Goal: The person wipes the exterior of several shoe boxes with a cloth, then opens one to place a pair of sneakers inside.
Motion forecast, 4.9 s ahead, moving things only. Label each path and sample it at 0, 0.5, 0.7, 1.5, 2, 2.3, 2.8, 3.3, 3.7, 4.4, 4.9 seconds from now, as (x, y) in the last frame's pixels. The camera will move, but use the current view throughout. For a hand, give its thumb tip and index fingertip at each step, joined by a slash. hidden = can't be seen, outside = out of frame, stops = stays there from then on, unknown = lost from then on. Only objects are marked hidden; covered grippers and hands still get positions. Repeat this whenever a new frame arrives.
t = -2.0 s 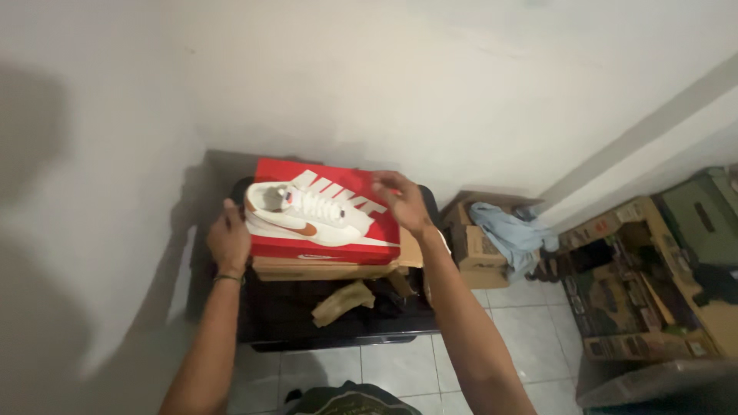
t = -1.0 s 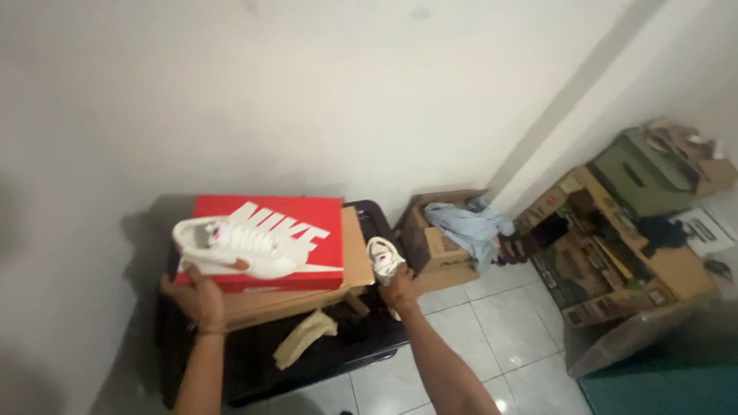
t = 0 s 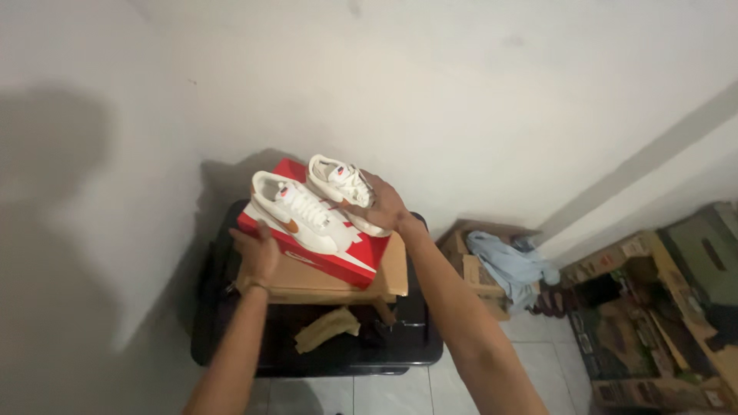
red Nike shoe box: (317, 228) (319, 220) (320, 225) (324, 230) (331, 247) (373, 249) (566, 375) outside outside outside outside
white sneaker with orange swoosh: (300, 214) (300, 207) (296, 208) (289, 202) (298, 207) (355, 212) (585, 337) outside outside outside outside
white sneaker with orange swoosh and tag: (346, 191) (343, 193) (341, 199) (339, 207) (348, 226) (398, 244) (609, 389) outside outside outside outside
left hand: (262, 225)/(232, 235) (293, 211)/(255, 227) (285, 210)/(254, 225) (277, 216)/(292, 207) (282, 225)/(300, 223) (327, 223)/(348, 221) (546, 342)/(542, 312) outside outside outside outside
right hand: (343, 208)/(361, 168) (368, 183)/(370, 189) (370, 184)/(372, 194) (372, 213)/(366, 219) (370, 251)/(371, 247) (413, 279)/(415, 269) outside outside outside outside outside

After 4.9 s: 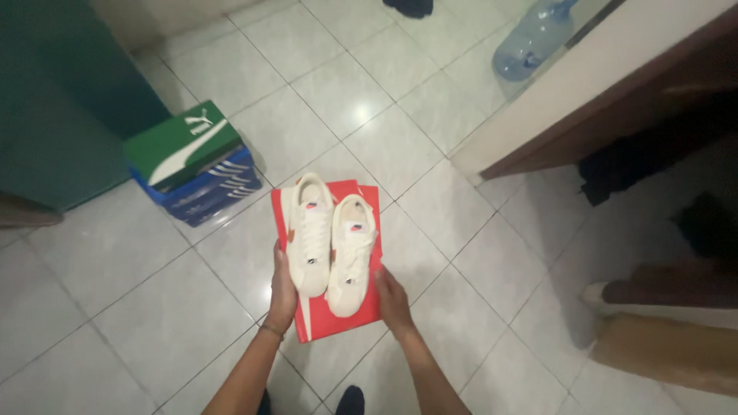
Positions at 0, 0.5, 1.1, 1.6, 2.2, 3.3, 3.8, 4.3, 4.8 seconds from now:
red Nike shoe box: (329, 262) (372, 256) (370, 266) (359, 301) stops
white sneaker with orange swoosh: (309, 235) (363, 227) (358, 230) (358, 251) (339, 237) (347, 241) (332, 239) (347, 253) (347, 254)
white sneaker with orange swoosh and tag: (352, 255) (387, 243) (383, 244) (379, 254) (386, 251) (385, 253) (384, 257) (377, 299) (377, 299)
left hand: (281, 250)/(287, 233) (340, 233)/(346, 224) (341, 241)/(344, 230) (371, 276)/(347, 243) (334, 258)/(323, 241) (348, 266)/(325, 241) (312, 246)/(308, 241) (322, 248)/(317, 236) (343, 255)/(306, 236)
right hand: (377, 273)/(374, 265) (400, 262)/(396, 256) (396, 260)/(394, 251) (365, 271)/(392, 254) (392, 265)/(394, 258) (382, 271)/(399, 253) (379, 275)/(399, 256) (364, 263)/(381, 249) (367, 260)/(379, 247)

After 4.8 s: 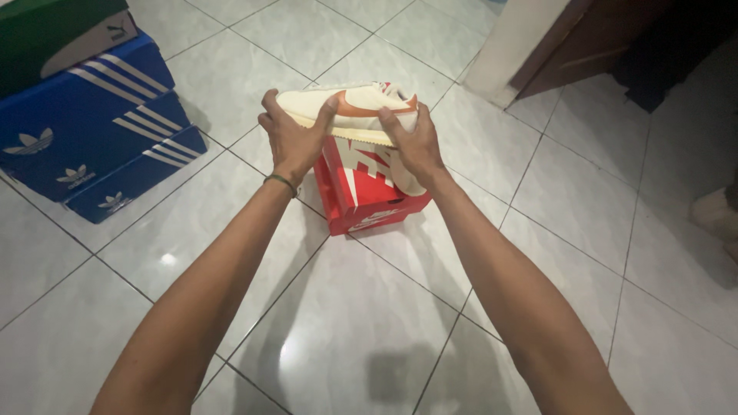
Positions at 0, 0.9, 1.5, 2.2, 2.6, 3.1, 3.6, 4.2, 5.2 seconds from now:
white sneaker with orange swoosh: (346, 112) (343, 113) (341, 118) (333, 114) (299, 129) (285, 125) (278, 114) (291, 115) (290, 112)
left hand: (339, 104)/(272, 92) (329, 104)/(269, 97) (335, 108)/(264, 94) (314, 107)/(255, 94) (270, 94)/(293, 101) (245, 95)/(267, 90) (237, 99)/(228, 85) (257, 101)/(237, 76) (254, 94)/(236, 75)
right hand: (384, 110)/(400, 103) (376, 110)/(396, 104) (383, 111)/(399, 101) (379, 111)/(390, 97) (321, 131)/(330, 118) (316, 120)/(320, 136) (317, 135)/(323, 143) (326, 131)/(332, 144) (322, 172)/(326, 145)

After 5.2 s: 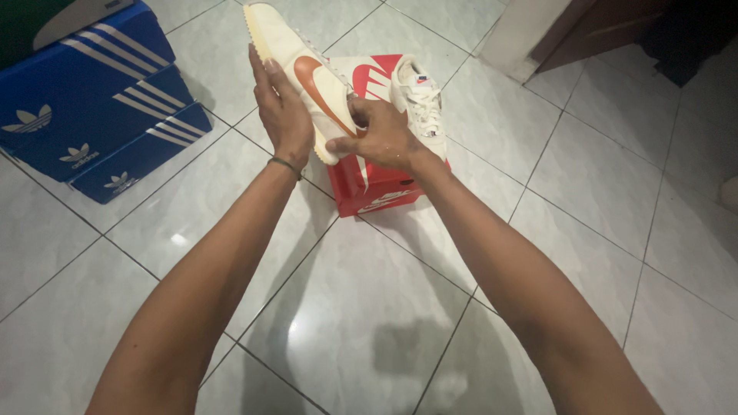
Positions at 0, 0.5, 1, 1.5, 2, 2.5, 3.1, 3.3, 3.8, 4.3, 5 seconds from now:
white sneaker with orange swoosh: (304, 83) (313, 82) (319, 85) (317, 85) (315, 88) (312, 88) (312, 114) (311, 117) (310, 118) (311, 116) (305, 116)
left hand: (269, 62)/(252, 41) (280, 53)/(259, 34) (289, 56)/(268, 37) (284, 53)/(254, 36) (275, 52)/(259, 38) (280, 56)/(255, 40) (265, 85)/(292, 91) (272, 99)/(303, 98) (291, 98)/(318, 87) (293, 106)/(321, 95) (289, 96)/(315, 88)
right hand: (333, 147)/(340, 120) (326, 124)/(340, 123) (337, 140)/(331, 122) (360, 84)/(358, 125) (354, 85)/(351, 124) (337, 118)/(338, 117) (337, 150)/(326, 116) (326, 143)/(325, 118) (319, 122)/(320, 116) (322, 100)/(318, 111) (323, 106)/(313, 113)

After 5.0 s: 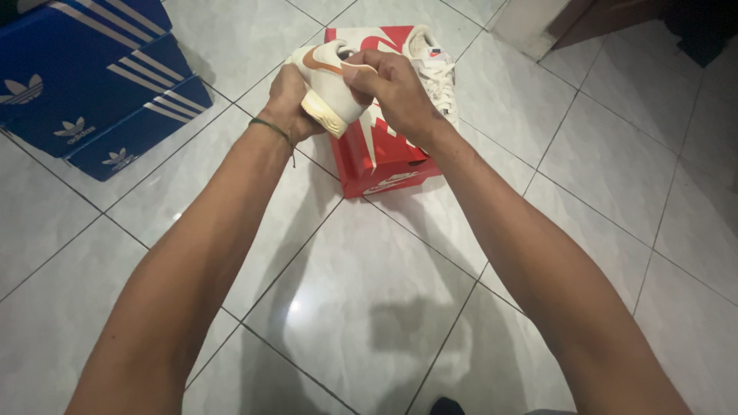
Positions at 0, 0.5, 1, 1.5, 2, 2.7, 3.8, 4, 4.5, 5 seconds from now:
white sneaker with orange swoosh: (330, 83) (330, 83) (331, 84) (335, 83) (340, 84) (408, 58) (396, 53) (377, 48) (373, 56) (366, 57)
left hand: (314, 59)/(342, 54) (312, 56)/(339, 51) (316, 59)/(341, 52) (316, 68)/(344, 58) (317, 63)/(355, 65) (416, 97)/(382, 21) (359, 31)/(405, 53) (333, 27)/(387, 34) (328, 35)/(378, 47) (322, 35)/(372, 42)
right hand: (353, 73)/(340, 79) (334, 99)/(335, 77) (344, 116)/(336, 78) (336, 97)/(343, 68) (359, 55)/(376, 88) (445, 42)/(450, 51) (390, 57)/outside (355, 106)/(385, 8) (366, 78)/(366, 29) (349, 119)/(360, 30)

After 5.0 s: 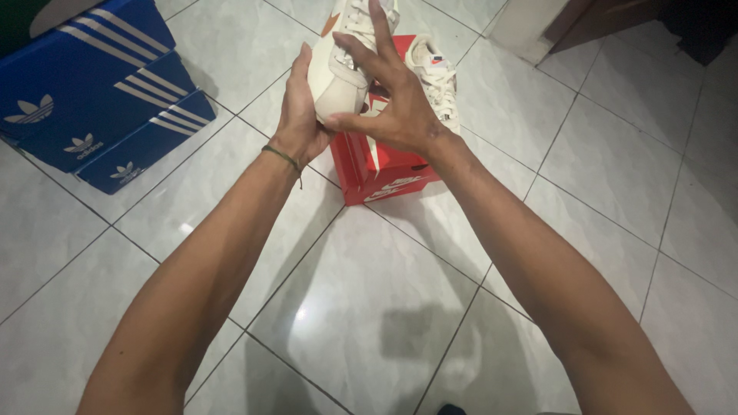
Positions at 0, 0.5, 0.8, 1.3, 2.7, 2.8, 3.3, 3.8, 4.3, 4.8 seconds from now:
white sneaker with orange swoosh: (347, 62) (349, 65) (348, 65) (340, 51) (327, 55) (324, 52) (312, 46) (321, 55) (323, 57) (336, 55)
left hand: (302, 44)/(353, 47) (305, 43)/(356, 51) (301, 49)/(352, 53) (293, 47)/(344, 42) (283, 61)/(331, 54) (283, 58)/(331, 48) (271, 62)/(318, 49) (275, 61)/(324, 52) (278, 63)/(324, 55) (297, 58)/(345, 57)
right hand: (334, 124)/(338, 35) (349, 76)/(342, 35) (339, 104)/(337, 40) (326, 105)/(329, 44) (333, 108)/(324, 71) (329, 102)/(323, 67) (320, 95)/(339, 77) (332, 92)/(321, 72) (332, 94)/(329, 62) (335, 112)/(336, 64)

